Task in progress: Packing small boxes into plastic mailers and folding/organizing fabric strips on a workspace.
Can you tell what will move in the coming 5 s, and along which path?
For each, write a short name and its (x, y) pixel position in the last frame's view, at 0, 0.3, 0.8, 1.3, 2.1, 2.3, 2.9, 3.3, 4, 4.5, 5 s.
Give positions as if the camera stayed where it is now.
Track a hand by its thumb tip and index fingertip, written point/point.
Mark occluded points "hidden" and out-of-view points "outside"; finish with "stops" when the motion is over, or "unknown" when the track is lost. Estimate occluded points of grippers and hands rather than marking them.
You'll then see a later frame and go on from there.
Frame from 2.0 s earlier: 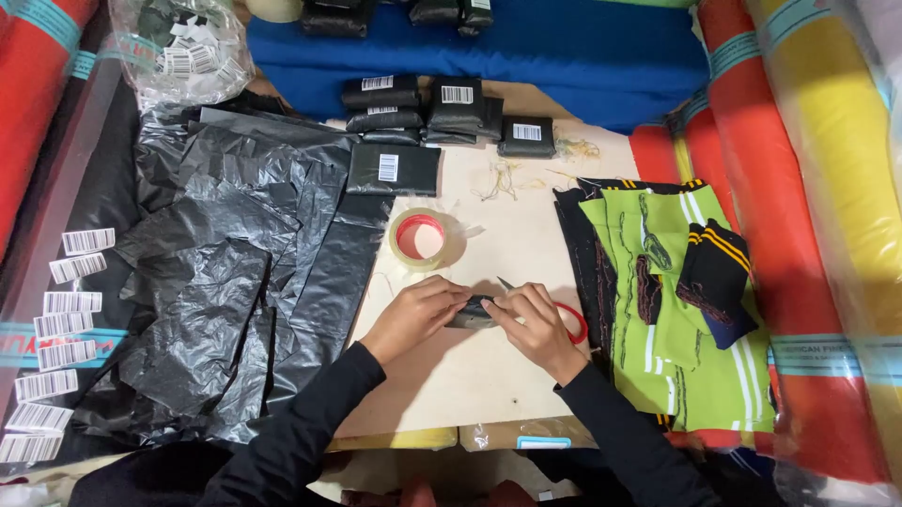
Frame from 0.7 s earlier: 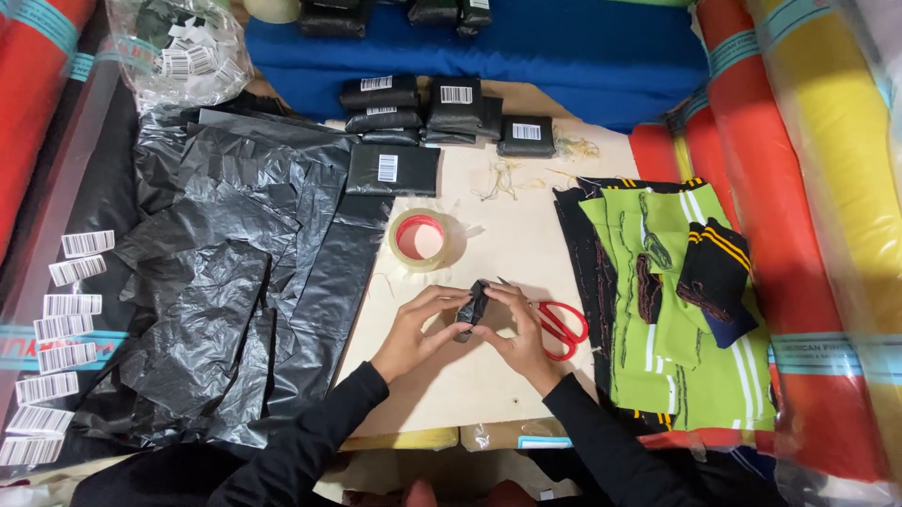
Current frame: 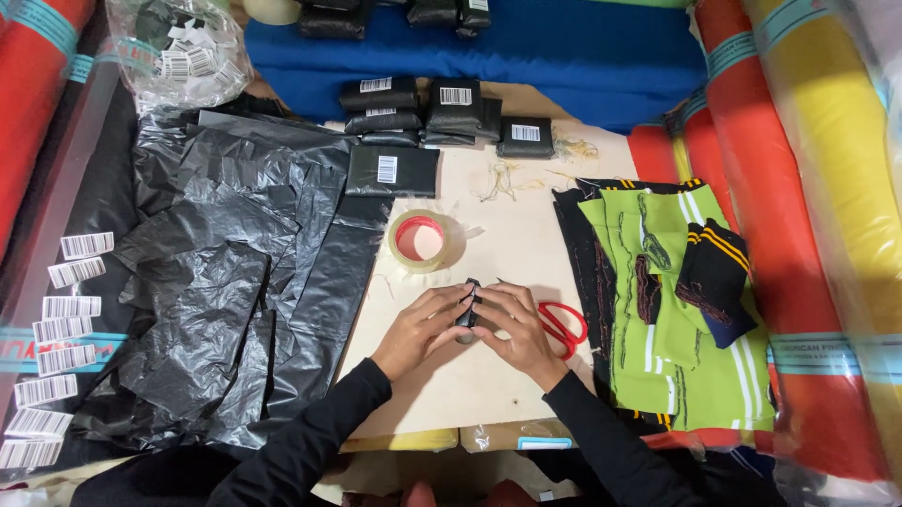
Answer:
small piece of clear tape: (472, 232) (472, 232) (472, 232) (472, 232) (472, 232) (472, 232) (472, 232) (472, 232) (461, 227) (486, 301) (484, 309)
left hand: (474, 328)/(476, 302) (476, 331)/(475, 304) (472, 330)/(472, 302) (470, 332)/(470, 302) (469, 333)/(475, 287) (473, 333)/(473, 284) (479, 330)/(475, 293) stops
right hand: (471, 327)/(471, 308) (470, 326)/(477, 302) (477, 323)/(471, 306) (475, 320)/(473, 306) (463, 320)/(463, 305) (469, 319)/(466, 303) (477, 318)/(473, 298) (482, 313)/(482, 290) (461, 226)/(460, 222) (489, 307)/(485, 299) (489, 315)/(485, 308)

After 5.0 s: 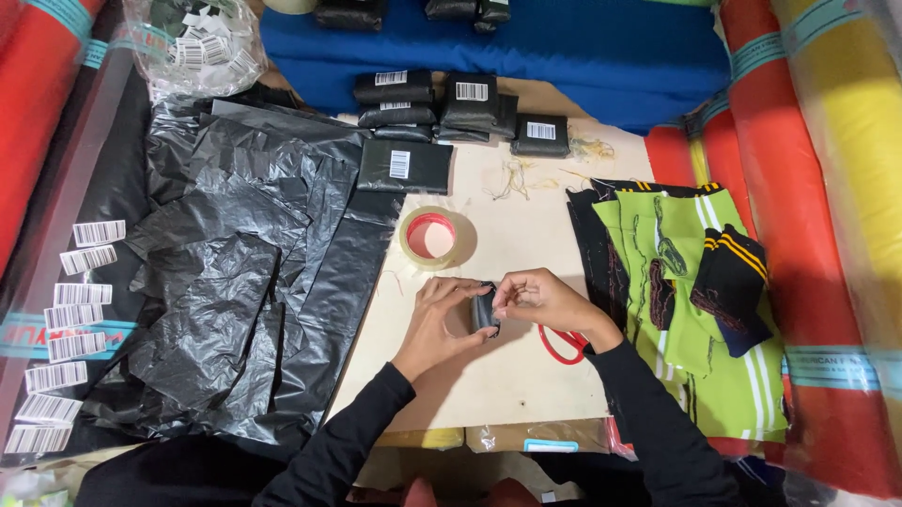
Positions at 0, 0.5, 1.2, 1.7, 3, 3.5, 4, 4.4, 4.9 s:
right hand: (500, 315)/(496, 308) (498, 319)/(496, 311) (498, 321)/(496, 319) (494, 319)/(491, 319) (496, 300)/(492, 300) (497, 308)/(492, 306) (501, 330)/(495, 328) stops

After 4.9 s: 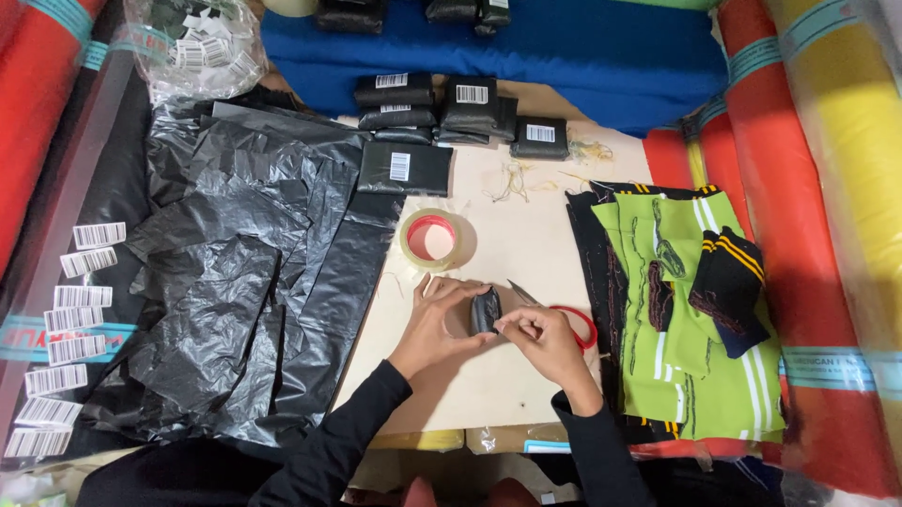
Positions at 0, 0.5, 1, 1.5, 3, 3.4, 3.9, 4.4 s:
left hand: (495, 340)/(491, 290) (493, 341)/(489, 289) (488, 343)/(486, 289) (476, 323)/(470, 282) (477, 295)/(492, 299) (491, 332)/(497, 308) (492, 325)/(491, 303) (485, 327)/(484, 289)
right hand: (507, 331)/(501, 329) (504, 331)/(497, 329) (497, 322)/(490, 322) (480, 323)/(493, 274) (487, 326)/(503, 307) (498, 326)/(502, 314) (504, 307)/(501, 302) (495, 309)/(502, 305)

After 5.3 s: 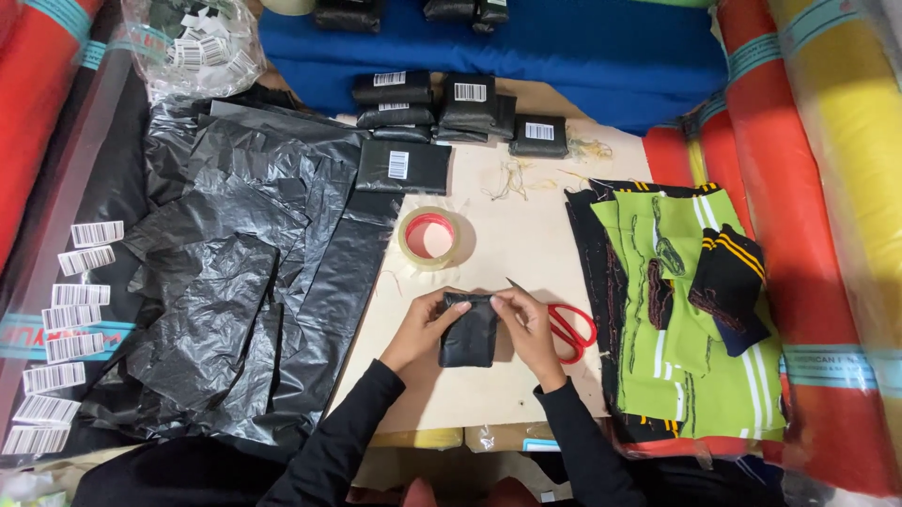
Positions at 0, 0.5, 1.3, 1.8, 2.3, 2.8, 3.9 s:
small black plastic-wrapped package: (468, 331) (469, 335) (478, 331) (478, 331) (486, 330) (487, 333) (453, 318)
left hand: (470, 306)/(478, 298) (479, 308)/(478, 299) (448, 315)/(452, 296) (481, 363)/(471, 297) (524, 331)/(527, 286) (510, 363)/(514, 313) (133, 230)/(149, 243)
right hand: (492, 299)/(485, 301) (485, 295)/(476, 289) (499, 313)/(479, 299) (469, 347)/(494, 298) (546, 345)/(568, 309) (508, 336)/(508, 304) (479, 340)/(487, 304)

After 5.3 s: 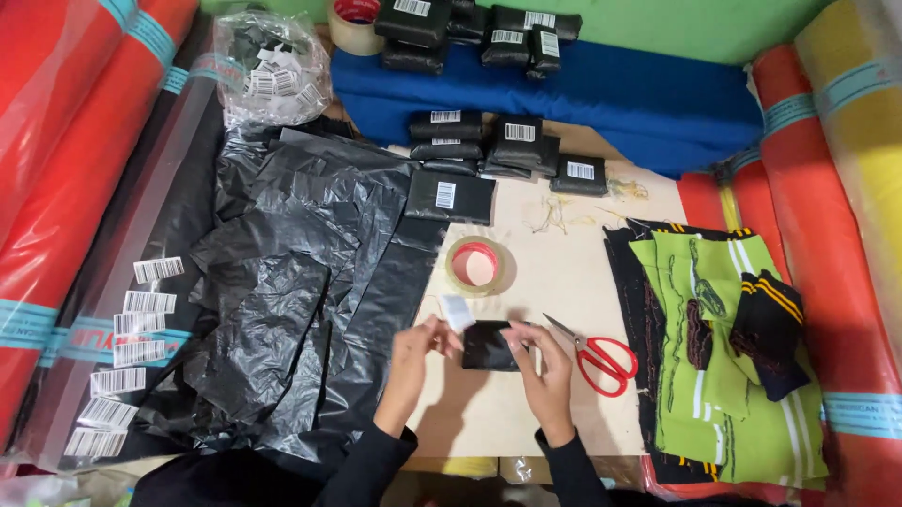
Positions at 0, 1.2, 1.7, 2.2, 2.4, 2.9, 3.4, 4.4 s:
white barcode label: (455, 311) (545, 332) (510, 337) (494, 343) (494, 340) (512, 325) (504, 362) (494, 350)
left hand: (434, 317)/(459, 345) (458, 361)/(464, 347) (503, 376)/(469, 308) (506, 373)/(472, 314) (505, 373)/(471, 314) (499, 377)/(463, 312) (484, 358)/(474, 335) (475, 350)/(464, 361)
right hand: (514, 341)/(506, 335) (549, 343)/(550, 336) (516, 337)/(516, 337) (500, 342)/(501, 342) (502, 339)/(502, 339) (516, 324)/(517, 324) (514, 360)/(510, 361) (501, 346)/(501, 349)

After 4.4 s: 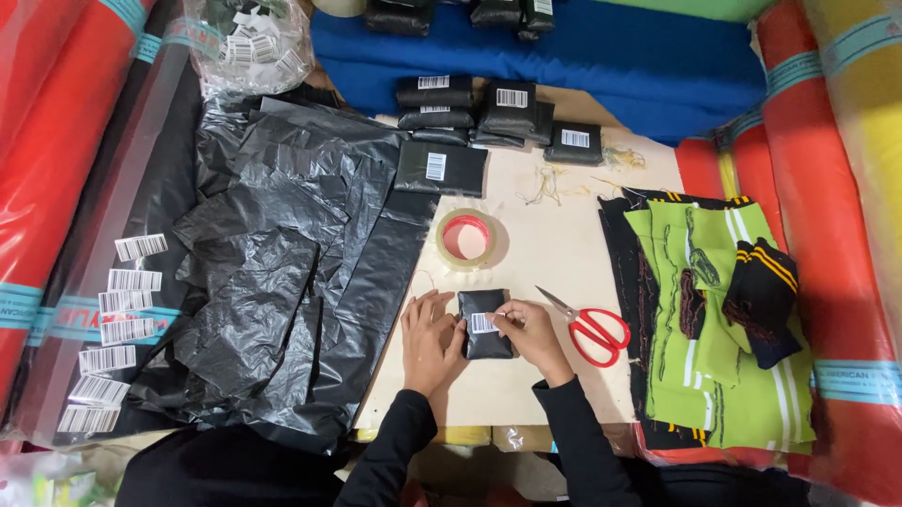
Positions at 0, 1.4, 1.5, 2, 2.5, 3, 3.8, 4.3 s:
small black plastic-wrapped package: (485, 324) (485, 325) (486, 324) (488, 323) (488, 324) (487, 323) (534, 292) (440, 153)
white barcode label: (483, 323) (486, 322) (487, 321) (488, 321) (490, 321) (489, 322) (533, 291) (436, 150)
left hand: (465, 323)/(454, 333) (474, 324)/(454, 334) (472, 323)/(454, 333) (464, 320)/(458, 326) (486, 337)/(482, 294) (470, 326)/(461, 285) (459, 322)/(457, 287) (462, 317)/(462, 286)
right hand: (491, 318)/(491, 321) (490, 318)/(505, 300) (492, 316)/(508, 304) (476, 344)/(487, 307) (480, 346)/(510, 304) (481, 346)/(470, 322) (532, 314)/(565, 304) (447, 156)/(465, 127)

